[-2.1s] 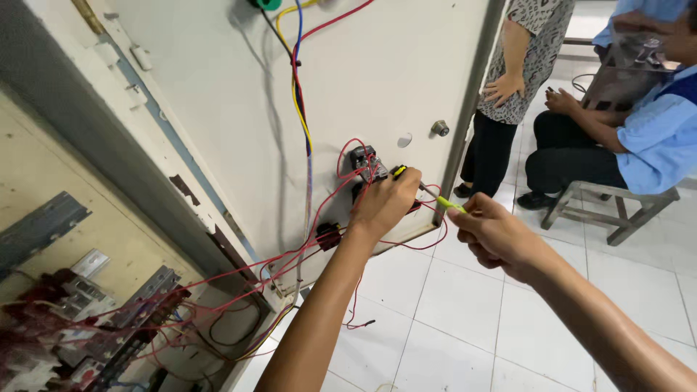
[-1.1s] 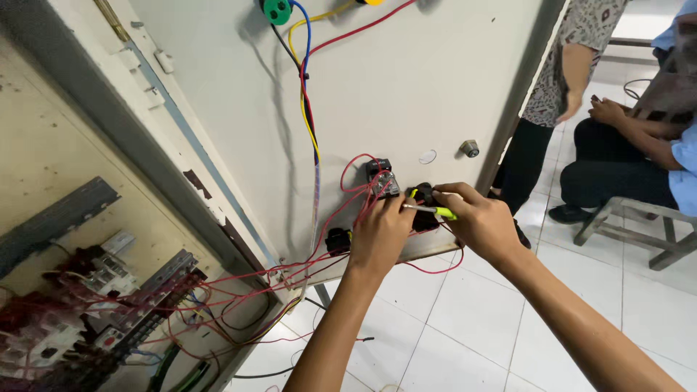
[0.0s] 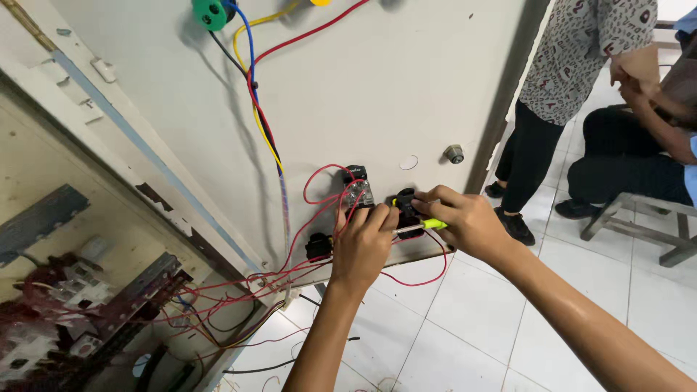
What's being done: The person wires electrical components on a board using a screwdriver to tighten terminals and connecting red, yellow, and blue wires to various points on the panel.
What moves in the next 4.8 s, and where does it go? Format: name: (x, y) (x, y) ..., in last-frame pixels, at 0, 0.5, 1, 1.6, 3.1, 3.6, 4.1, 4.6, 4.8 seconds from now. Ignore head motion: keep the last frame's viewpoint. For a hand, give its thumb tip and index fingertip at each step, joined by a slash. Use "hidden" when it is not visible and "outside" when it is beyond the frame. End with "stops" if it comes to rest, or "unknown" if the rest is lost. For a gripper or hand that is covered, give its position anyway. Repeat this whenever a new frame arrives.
lime-green screwdriver: (429, 224) (424, 224) (512, 252) (529, 232) (489, 345) (469, 325) (455, 322) (458, 306) (462, 307)
thin red wire: (419, 284) (419, 284) (419, 284) (431, 313) (451, 282) (429, 317) (414, 305) stops
grey metal cabinet door: (327, 120) (326, 121) (342, 131) (351, 133) (363, 132) (357, 132) (357, 124) stops
left hand: (385, 223)/(392, 216) (386, 221)/(392, 215) (392, 270)/(386, 236) (378, 278)/(371, 268) (451, 278)/(435, 259) (411, 260)/(419, 253) (398, 252)/(408, 257) (398, 256)/(410, 247) (400, 252)/(410, 245)
right hand: (420, 219)/(416, 212) (425, 218)/(419, 211) (470, 250)/(478, 237) (488, 235)/(502, 217) (493, 351)/(474, 333) (477, 346)/(460, 308) (468, 326)/(432, 314) (460, 315)/(442, 293) (476, 317)/(454, 287)

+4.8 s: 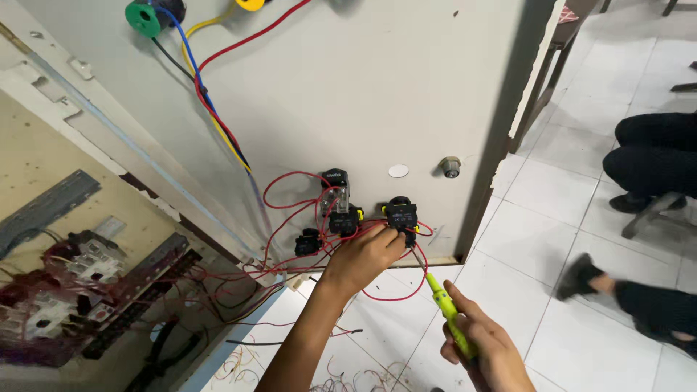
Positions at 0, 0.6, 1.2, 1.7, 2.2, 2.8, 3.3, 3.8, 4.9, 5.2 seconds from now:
lime-green screwdriver: (446, 307) (431, 314) (430, 309) (410, 318) (432, 307) (423, 309) (430, 304) (429, 301) (428, 293) (430, 287)
thin red wire: (396, 298) (388, 306) (389, 298) (391, 297) (392, 296) (391, 295) (392, 291) (390, 291) (402, 282) (405, 279)
left hand: (387, 248)/(397, 241) (400, 256)/(393, 258) (391, 251)/(390, 258) (387, 251)/(391, 257) (382, 248)/(392, 255) (386, 249)/(391, 253) (382, 246)/(389, 251) (383, 246)/(391, 251) (398, 239)/(398, 240) (372, 249)/(394, 234)
right hand: (458, 318)/(442, 286) (428, 344)/(440, 356) (436, 339)/(441, 347) (384, 370)/(388, 350) (423, 343)/(442, 341) (412, 332)/(423, 343) (412, 333)/(433, 338) (423, 319)/(432, 337) (417, 312)/(429, 323) (433, 313)/(436, 322)

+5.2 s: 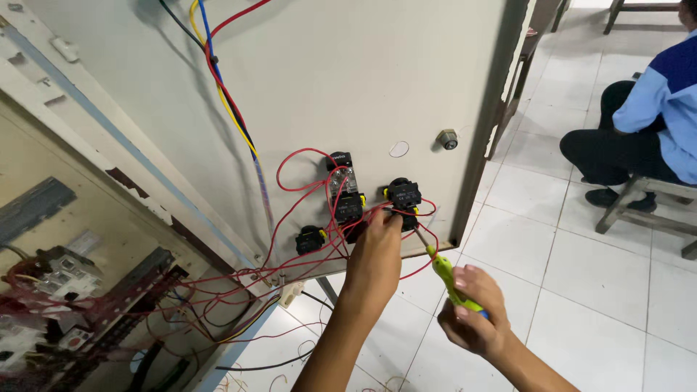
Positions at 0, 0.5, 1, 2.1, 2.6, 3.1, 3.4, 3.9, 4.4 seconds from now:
lime-green screwdriver: (446, 274) (445, 283) (447, 278) (445, 286) (450, 293) (448, 296) (453, 299) (446, 298) (441, 291)
thin red wire: (417, 271) (415, 275) (414, 274) (415, 281) (416, 284) (415, 288) (414, 289) (411, 284) (411, 282)
left hand: (380, 243)/(401, 226) (387, 243)/(401, 238) (396, 232)/(407, 231) (403, 235)/(406, 233) stops
right hand: (451, 303)/(459, 309) (434, 300)/(446, 317) (448, 303)/(464, 318) (444, 315)/(453, 327) (429, 327)/(458, 328) (435, 324)/(471, 316) (435, 320)/(451, 330) (433, 315)/(444, 335) (443, 325)/(447, 335)

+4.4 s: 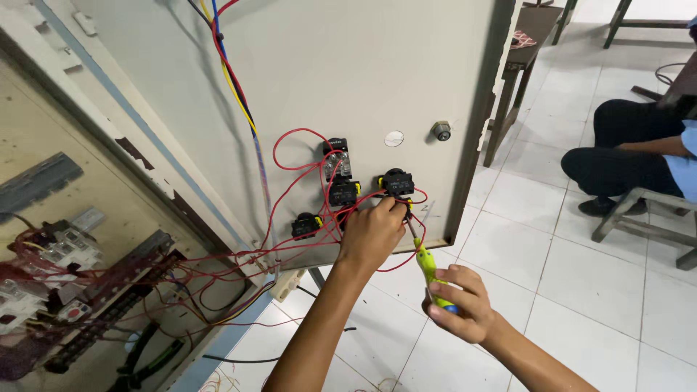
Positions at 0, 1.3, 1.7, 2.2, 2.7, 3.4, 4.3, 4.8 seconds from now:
lime-green screwdriver: (428, 267) (473, 258) (449, 287) (460, 301) (422, 303) (414, 290) (423, 289) (415, 283)
thin red wire: (401, 264) (407, 282) (406, 296) (358, 239) (357, 230) (359, 227) (364, 220) (365, 218)
left hand: (398, 224)/(397, 217) (395, 236)/(401, 223) (398, 257)/(399, 234) (369, 276)/(369, 270) (390, 247)/(383, 230) (390, 242)/(388, 229) (390, 235)/(389, 222) (392, 231)/(389, 220)
right hand: (428, 300)/(432, 307) (438, 238)/(446, 222) (420, 246)/(418, 246) (459, 308)/(467, 261) (433, 345)/(442, 355) (422, 329)/(427, 336) (422, 313)/(426, 326) (415, 308)/(427, 312)

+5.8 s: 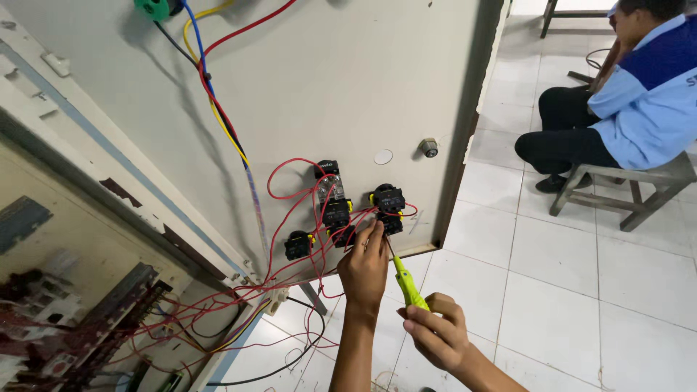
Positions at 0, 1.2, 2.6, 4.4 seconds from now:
lime-green screwdriver: (407, 285) (400, 274) (414, 284) (489, 307)
thin red wire: (357, 222) (357, 222) (357, 219) (362, 258)
left hand: (382, 234)/(380, 224) (383, 236)/(382, 224) (383, 233)/(381, 222) (416, 270)/(414, 270)
right hand: (408, 311)/(409, 320) (397, 338)/(410, 332) (402, 311)/(417, 317) (456, 285)/(453, 262)

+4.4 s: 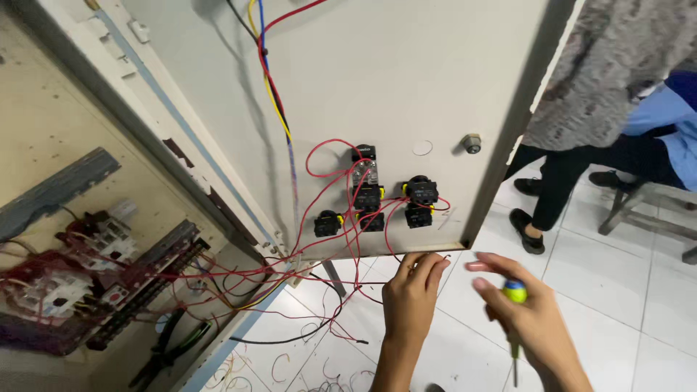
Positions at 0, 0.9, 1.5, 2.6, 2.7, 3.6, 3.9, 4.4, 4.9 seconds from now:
lime-green screwdriver: (514, 310) (476, 253) (464, 235) (461, 211) (463, 212) (472, 213) (540, 246) (469, 250) (453, 265)
thin red wire: (390, 242) (441, 250) (431, 237) (436, 232) stops
left hand: (442, 261)/(440, 261) (426, 231)/(427, 214) (405, 235)/(412, 224) (430, 212)/(428, 204) stops
right hand: (482, 283)/(482, 260) (454, 230)/(450, 235) (451, 222)/(449, 214) (441, 208)/(442, 210) (440, 209)/(442, 211) (447, 211)/(455, 200) (533, 267)/(564, 241) (480, 283)/(490, 288) (451, 288)/(462, 300)

